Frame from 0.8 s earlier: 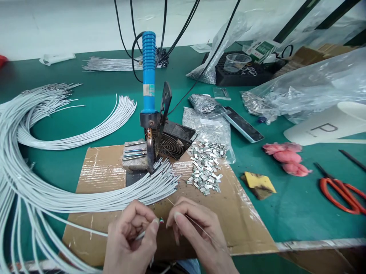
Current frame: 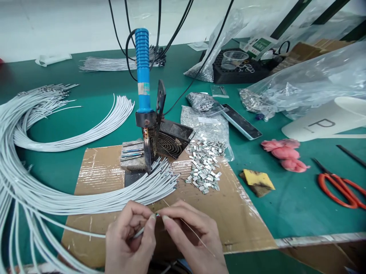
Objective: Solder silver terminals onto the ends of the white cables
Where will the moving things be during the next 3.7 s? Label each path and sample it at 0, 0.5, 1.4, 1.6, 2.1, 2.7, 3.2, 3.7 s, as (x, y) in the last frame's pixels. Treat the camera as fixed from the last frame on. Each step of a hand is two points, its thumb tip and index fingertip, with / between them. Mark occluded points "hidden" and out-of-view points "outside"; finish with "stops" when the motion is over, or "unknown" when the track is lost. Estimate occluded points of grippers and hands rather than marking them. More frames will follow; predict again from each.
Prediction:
white cable: (76, 231) (79, 230) (71, 238) (70, 238) (72, 232) (74, 228) (77, 226) (78, 225)
thin solder wire: (190, 228) (189, 238) (221, 207) (215, 207) (215, 209) (198, 221) stops
small silver terminal: hidden hidden (187, 180) (186, 182) (194, 186) (161, 207) stops
left hand: (161, 214)/(152, 226) (162, 211)/(153, 226) (156, 205)/(144, 214) (156, 204)/(146, 213) (157, 207)/(151, 214) (161, 211)/(154, 218) stops
right hand: (163, 215)/(155, 220) (161, 217)/(154, 224) (192, 174)/(189, 176) (188, 180)/(187, 184) (194, 187)/(193, 189) (161, 205)/(157, 207) (161, 205)/(157, 202) (161, 206)/(157, 201)

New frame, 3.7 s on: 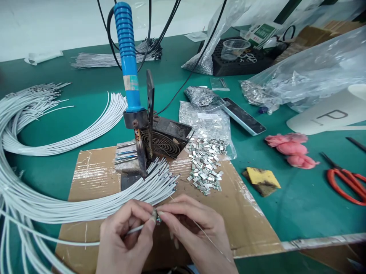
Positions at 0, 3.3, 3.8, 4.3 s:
white cable: (64, 242) (62, 220) (61, 218) (60, 217)
thin solder wire: (200, 228) hidden (175, 202) (175, 202)
small silver terminal: (157, 216) (148, 183) (146, 181) (145, 180)
left hand: (160, 219)/(152, 229) (139, 185)/(141, 195) (139, 181)/(139, 191) (141, 181)/(141, 190)

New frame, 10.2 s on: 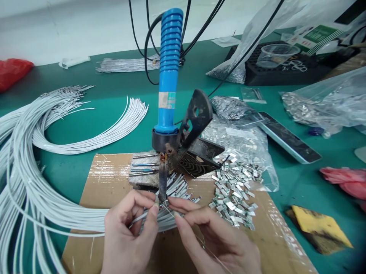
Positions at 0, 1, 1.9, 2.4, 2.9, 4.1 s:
thin solder wire: (201, 244) (202, 243) (203, 244) (203, 245) (202, 244) (208, 250)
left hand: (159, 204)/(155, 216) (152, 203)/(152, 217) (159, 205)/(156, 217) (157, 206)/(154, 216) (152, 203)/(152, 215) (157, 208)/(155, 222)
right hand: (174, 214)/(178, 230) (174, 215)/(176, 230) (172, 214)/(176, 228) (173, 214)/(173, 230) (174, 215)/(174, 230) (180, 212)/(179, 222)

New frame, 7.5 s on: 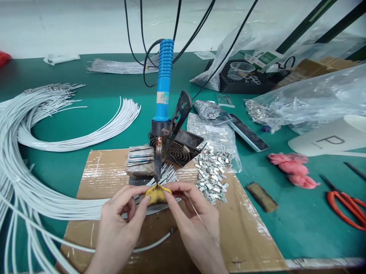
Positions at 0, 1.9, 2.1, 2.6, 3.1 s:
white cable: (66, 243) (77, 248) stops
thin solder wire: (199, 217) hidden (203, 233) (197, 236) (200, 242)
yellow sponge: (157, 194) (262, 191) stops
left hand: (147, 197)/(151, 193) (167, 243)/(166, 251) (167, 224)/(161, 235) (167, 227)/(162, 237) (168, 223)/(165, 238)
right hand: (166, 192)/(165, 192) (234, 212)/(212, 220) (181, 221)/(174, 221) (168, 224)/(162, 225) (169, 223)/(162, 222)

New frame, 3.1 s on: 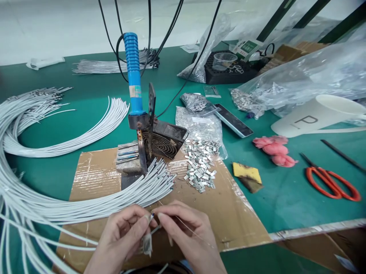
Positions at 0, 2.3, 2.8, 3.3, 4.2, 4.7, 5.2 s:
white cable: (69, 232) hidden (62, 267) (71, 262) (72, 260) outside (66, 270)
red-handled scissors: (324, 177) (331, 180) (273, 220) outside outside outside outside
right hand: (157, 212)/(151, 212) (327, 164)/(343, 175) unknown

